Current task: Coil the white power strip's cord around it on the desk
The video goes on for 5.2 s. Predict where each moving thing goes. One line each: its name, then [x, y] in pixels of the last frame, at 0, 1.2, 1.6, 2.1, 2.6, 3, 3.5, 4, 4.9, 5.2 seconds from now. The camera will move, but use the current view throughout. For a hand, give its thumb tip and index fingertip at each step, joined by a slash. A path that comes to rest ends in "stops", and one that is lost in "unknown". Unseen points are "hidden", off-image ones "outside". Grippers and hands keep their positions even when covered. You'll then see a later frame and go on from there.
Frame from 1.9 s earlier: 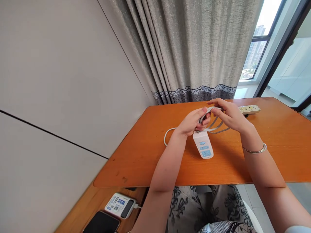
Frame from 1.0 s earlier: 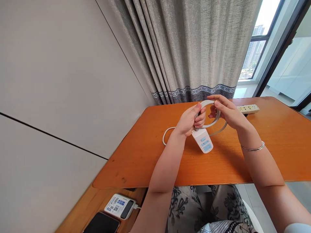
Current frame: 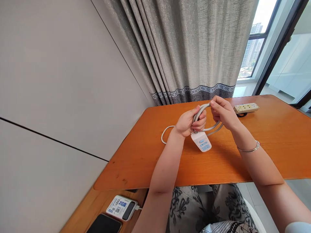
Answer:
white power strip with white cord: [202, 141] [200, 131] [191, 123] [187, 122] [190, 117] [198, 147] [195, 138] [197, 137] [195, 137] [193, 140]
left hand: [200, 103]/[199, 118] [167, 89]/[182, 107] [150, 86]/[170, 101] [188, 100]/[194, 107] [198, 104]/[199, 109] [205, 108]/[205, 124] [206, 105]/[203, 116] [197, 95]/[193, 111] [194, 96]/[191, 110] [190, 95]/[188, 110]
right hand: [209, 100]/[215, 108] [199, 109]/[192, 109] [200, 116]/[197, 102] [197, 124]/[190, 118] [202, 119]/[197, 112] [202, 122]/[198, 103] [201, 107]/[211, 114] [202, 110]/[205, 111] [203, 108]/[203, 110] [209, 104]/[207, 114]

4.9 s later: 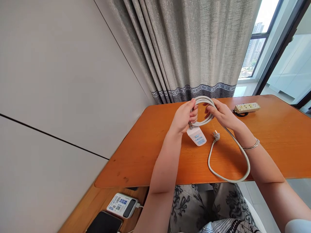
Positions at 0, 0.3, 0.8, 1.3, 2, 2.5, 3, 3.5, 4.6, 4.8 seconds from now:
white power strip with white cord: [197, 135] [195, 138] [203, 129] [191, 121] [191, 111] [199, 136] [205, 137] [202, 129] [197, 122] [199, 124]
left hand: [197, 94]/[193, 108] [192, 93]/[190, 108] [169, 88]/[174, 101] [164, 92]/[175, 103] [190, 97]/[189, 106] [212, 108]/[206, 121] [190, 93]/[193, 114] [159, 89]/[178, 104] [174, 96]/[188, 108] [171, 91]/[189, 106]
right hand: [205, 106]/[205, 109] [212, 102]/[210, 113] [202, 112]/[198, 107] [198, 130]/[190, 118] [203, 127]/[198, 127] [205, 116]/[205, 104] [220, 97]/[214, 110] [203, 118]/[205, 100] [193, 146]/[190, 126] [193, 132]/[190, 124]

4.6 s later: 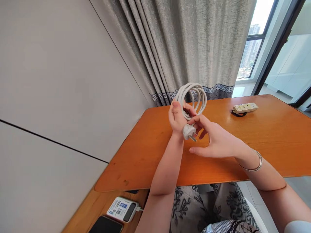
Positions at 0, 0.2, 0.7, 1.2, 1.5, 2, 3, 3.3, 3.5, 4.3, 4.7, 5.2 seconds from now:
white power strip with white cord: [195, 123] [197, 125] [203, 132] [198, 134] [196, 129] [193, 125] [209, 111] [207, 110] [206, 109] [213, 101] [207, 106] [213, 105]
left hand: [171, 98]/[186, 110] [169, 93]/[188, 107] [182, 108]/[197, 107] [206, 119]/[197, 105] [189, 98]/[182, 102] [168, 93]/[164, 100] [193, 105]/[187, 108] [196, 104]/[195, 105] [199, 105]/[200, 105] [191, 95]/[200, 96] [184, 101]/[194, 104] [185, 106]/[197, 110]
right hand: [191, 146]/[188, 127] [192, 133]/[188, 125] [194, 119]/[202, 116] [193, 121]/[199, 118] [201, 111]/[203, 107] [197, 137]/[194, 131] [215, 106]/[202, 100] [208, 103]/[204, 106] [208, 100]/[205, 106] [223, 94]/[213, 94] [213, 103]/[205, 106] [222, 103]/[214, 106]

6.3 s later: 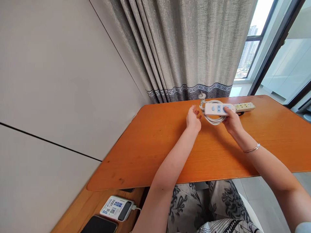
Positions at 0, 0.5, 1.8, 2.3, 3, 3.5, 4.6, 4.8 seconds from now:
white power strip with white cord: [220, 109] [260, 126] [260, 128] [260, 128] [260, 128] [260, 128] [255, 127] [254, 127]
left hand: [191, 106]/[194, 105] [190, 113]/[190, 111] [186, 127]/[186, 127] [186, 127]/[186, 127] stops
right hand: [224, 107]/[223, 106] [262, 126]/[263, 125] [206, 139]/[203, 132] stops

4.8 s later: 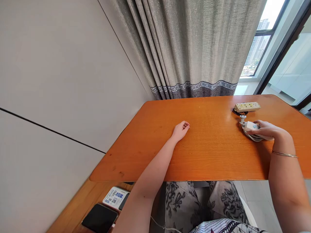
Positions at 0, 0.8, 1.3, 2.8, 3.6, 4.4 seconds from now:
white power strip with white cord: [258, 128] [214, 128] [220, 124] [222, 123] [224, 124] [257, 124]
left hand: [188, 126]/[189, 126] [200, 130]/[197, 128] [183, 125]/[181, 122] [201, 139]/[199, 132] [145, 111]/[151, 117] [136, 123]/[133, 120]
right hand: [246, 130]/[252, 124] [211, 126]/[214, 129] [218, 120]/[219, 125] [220, 118]/[221, 123] [223, 124]/[224, 120] [260, 125]/[256, 119]

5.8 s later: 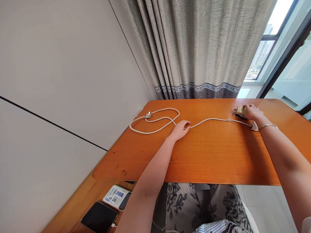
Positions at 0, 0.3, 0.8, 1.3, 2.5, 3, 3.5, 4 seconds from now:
cream power strip with black cord: [244, 111] [225, 102] [214, 128] [244, 138] [276, 142] [265, 136] [273, 137] [273, 137]
left hand: [189, 127]/[191, 125] [194, 128]/[195, 125] [198, 124]/[191, 114] [152, 110]/[162, 103] [141, 114]/[156, 112] [154, 110]/[162, 117] [194, 129]/[197, 119] [193, 130]/[196, 123]
right hand: [243, 115]/[244, 108] [220, 109]/[224, 98] [211, 141]/[212, 121] [246, 142]/[242, 129] [278, 144]/[275, 135] [267, 139]/[262, 131] [236, 137]/[235, 125] [197, 131]/[198, 121]

